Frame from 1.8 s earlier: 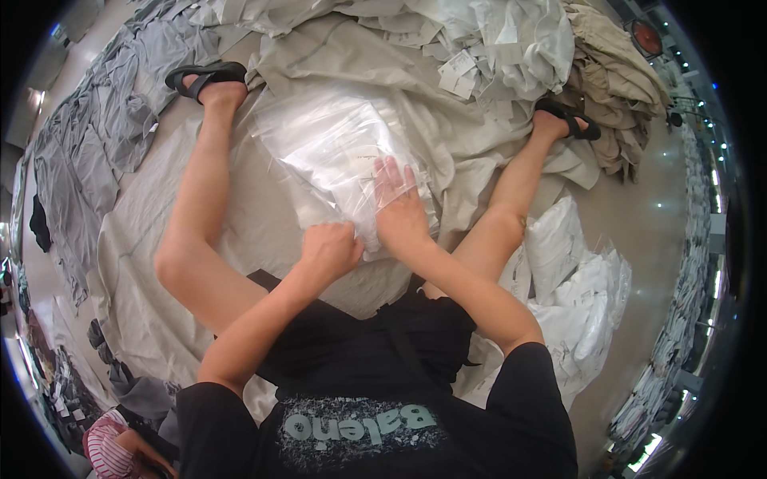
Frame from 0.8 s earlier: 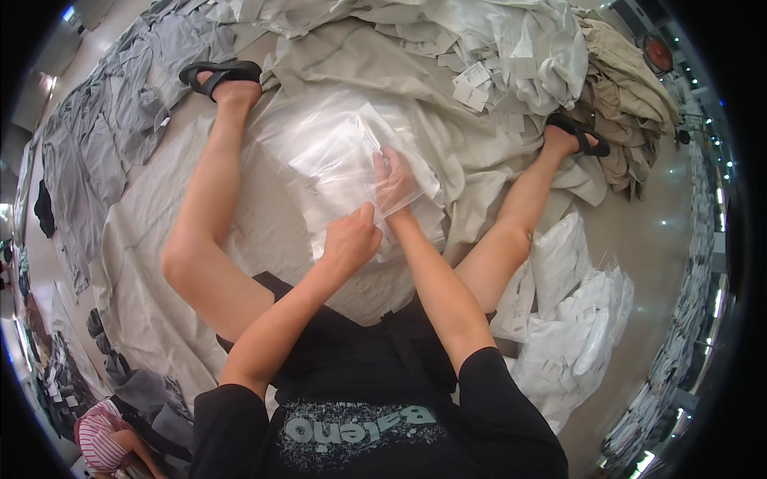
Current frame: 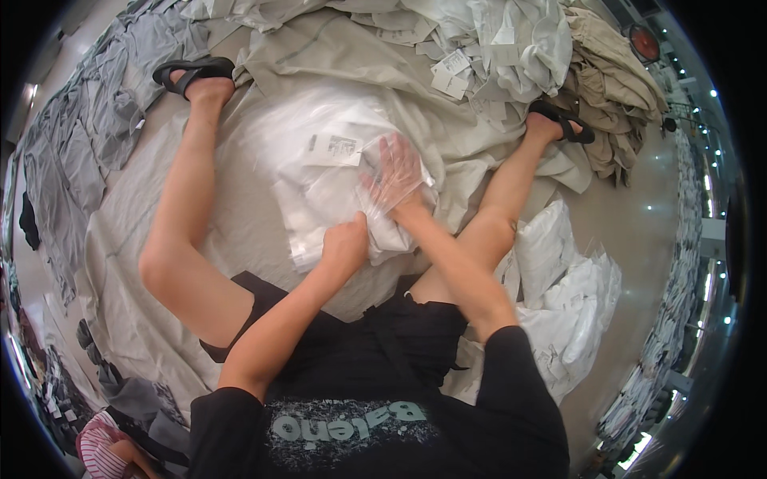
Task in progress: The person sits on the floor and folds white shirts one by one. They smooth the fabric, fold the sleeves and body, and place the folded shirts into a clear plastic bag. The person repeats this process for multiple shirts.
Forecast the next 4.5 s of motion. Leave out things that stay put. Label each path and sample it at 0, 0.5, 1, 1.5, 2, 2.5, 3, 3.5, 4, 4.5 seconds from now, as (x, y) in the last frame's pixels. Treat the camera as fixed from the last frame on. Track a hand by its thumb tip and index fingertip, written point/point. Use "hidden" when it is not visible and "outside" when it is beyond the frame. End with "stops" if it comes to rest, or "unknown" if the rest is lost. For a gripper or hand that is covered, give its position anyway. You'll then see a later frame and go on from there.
white collared shirt: (348, 189) (346, 188) (351, 192) (352, 179) (319, 144) (284, 170) (246, 159) (322, 127) (345, 172) (361, 174)
clear plastic bag: (336, 170) (336, 171) (337, 178) (341, 169) (319, 144) (287, 161) (245, 147) (331, 116) (345, 178) (357, 179)
left hand: (358, 234)/(356, 229) (334, 229)/(333, 227) (321, 238)/(320, 232) (322, 226)/(324, 222) (239, 107)/(241, 109) (180, 153)/(181, 142) (383, 126)/(385, 120) (277, 85)/(272, 81) (283, 191)/(274, 179) (329, 150)/(322, 152)
right hand: (363, 178)/(380, 144) (364, 219)/(377, 182) (409, 209)/(416, 193) (425, 196)/(418, 185) (462, 113)/(459, 105) (412, 139)/(405, 128) (405, 120)/(401, 116) (423, 79)/(421, 78) (380, 152)/(384, 129) (350, 151)/(372, 123)

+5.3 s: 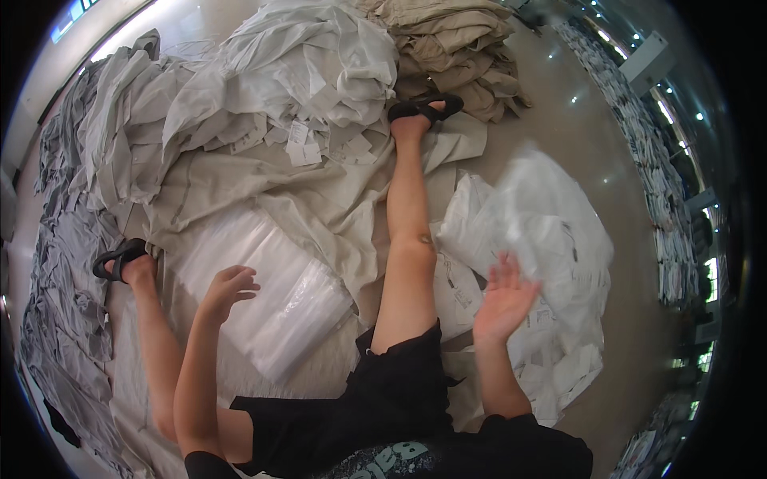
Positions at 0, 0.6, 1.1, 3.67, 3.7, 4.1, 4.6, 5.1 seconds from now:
white collared shirt: (324, 54) (314, 53) (241, 76) (231, 328) (232, 329) (254, 316) (238, 310) (246, 326)
left hand: (248, 271)/(254, 273) (238, 307)/(242, 309) (180, 208)/(141, 156) (148, 283)/(143, 273) (146, 286)/(143, 277) (126, 262)/(125, 264) (244, 337)/(238, 300) (292, 417)/(289, 403)
right hand: (522, 265)/(509, 246) (367, 60)/(372, 65) (239, 20)/(236, 16) (296, 341)/(281, 331) (288, 335)/(272, 322) (292, 241)/(289, 219) (281, 153)/(285, 150) (343, 391)/(326, 389)

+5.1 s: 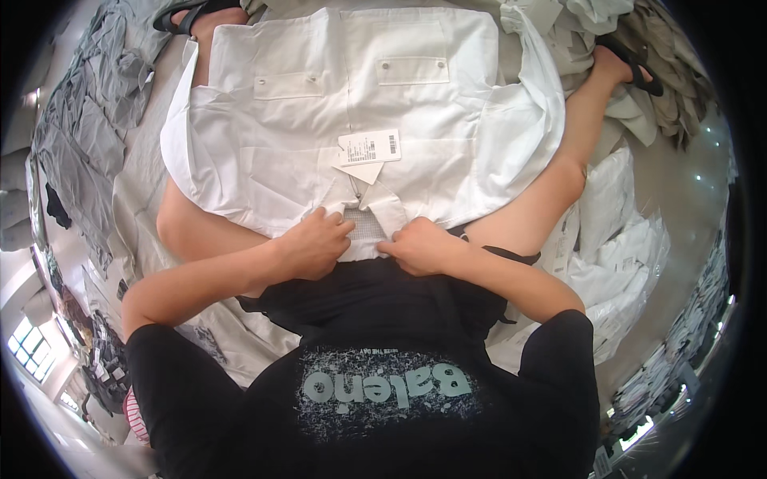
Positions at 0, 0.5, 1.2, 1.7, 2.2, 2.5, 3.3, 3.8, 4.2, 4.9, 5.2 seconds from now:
white collared shirt: (357, 129) (355, 101) outside outside hidden outside (345, 71) (332, 81) (354, 70) (393, 54) (385, 48)
left hand: (331, 257)/(338, 240) (300, 141)/(282, 112) unknown
right hand: (402, 257)/(386, 244) (423, 140)/(438, 99) unknown

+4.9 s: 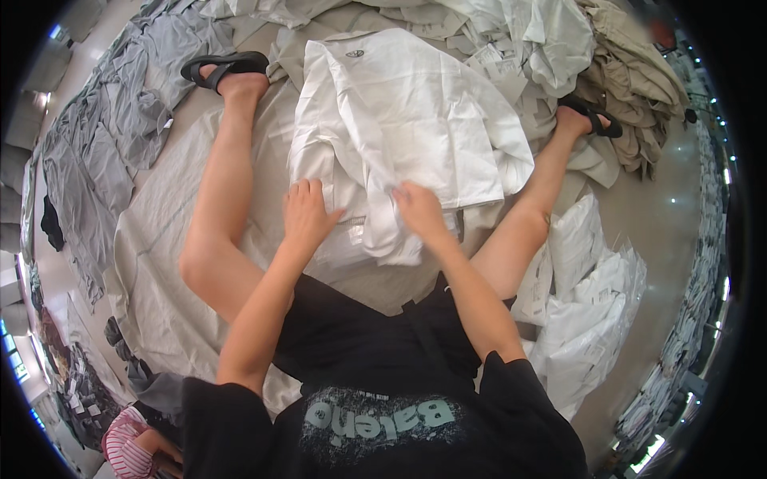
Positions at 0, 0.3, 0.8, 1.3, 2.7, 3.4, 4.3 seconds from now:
white collared shirt: (389, 134) (386, 130) (411, 126) (398, 135) (369, 141) (350, 145) (351, 182)
left hand: (338, 206)/(325, 188) (307, 217)/(311, 202) (385, 196)/(389, 189) (339, 100)/(339, 94) (355, 109)/(345, 117) (373, 171)/(369, 142) (346, 176)/(353, 161)
right hand: (396, 185)/(402, 185) (449, 78)/(441, 87) (491, 74)/(481, 80) (343, 237)/(342, 212) (442, 177)/(448, 181) (395, 190)/(399, 197) (415, 197)/(405, 190)

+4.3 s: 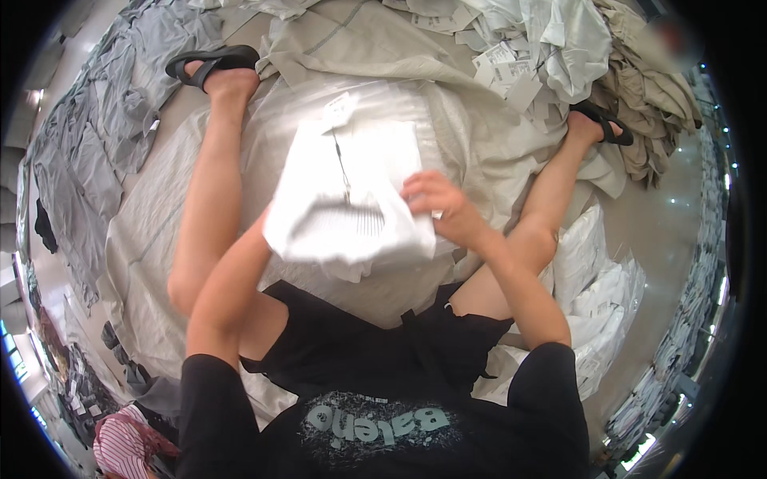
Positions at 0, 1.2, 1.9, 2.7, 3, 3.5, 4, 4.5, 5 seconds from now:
white collared shirt: (351, 192) (342, 204) (360, 209) (382, 178) (445, 194) (539, 197) (451, 164) (453, 219) (468, 232)
clear plastic bag: hidden hidden hidden (314, 231) (314, 231) (314, 231) (278, 278) (286, 280) (316, 267)
left hand: (346, 182)/(355, 166) (330, 205)/(299, 184) (339, 216)/(320, 203) (400, 252)/(380, 211) (345, 232)/(335, 234) (393, 225)/(392, 225) (384, 199)/(375, 204) (415, 207)/(411, 204) (437, 208)/(431, 206)
right hand: (420, 214)/(410, 208) (347, 157)/(359, 154) (388, 215)/(405, 192) (372, 215)/(384, 194) (445, 197)/(454, 176) (547, 207)/(530, 194) (486, 173)/(476, 166) (599, 206)/(589, 170) (602, 200)/(588, 164)

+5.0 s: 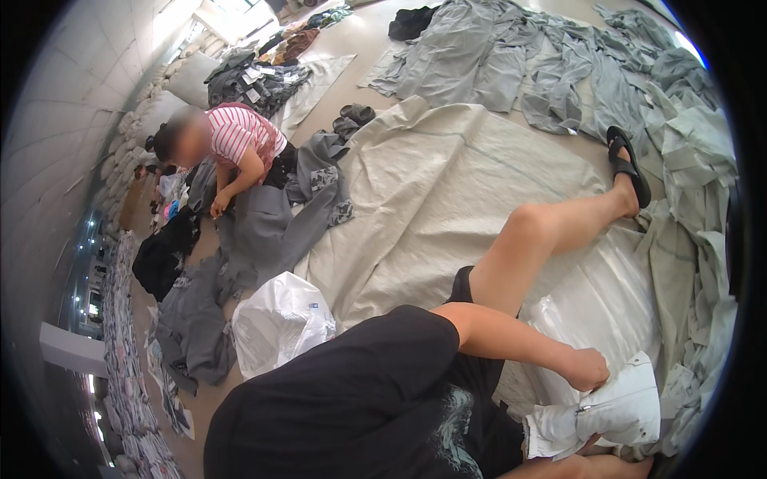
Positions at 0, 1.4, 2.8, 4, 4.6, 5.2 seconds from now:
white collared shirt: (602, 410) (612, 413) (574, 360) (590, 350) (597, 341) (616, 345)
clear plastic bag: (587, 323) (607, 326) (639, 357) (663, 355) (661, 347) (652, 365)
left hand: (592, 386)/(589, 382) (553, 352)/(553, 353) (576, 311)/(584, 312) (586, 339)/(597, 342) (586, 313)/(593, 316) (566, 349)/(572, 340)
right hand: (650, 461)/(662, 444) (646, 449)/(652, 449) (562, 383)/(577, 373) (572, 358)/(584, 362) (591, 349)/(596, 344) (609, 333)/(637, 355)

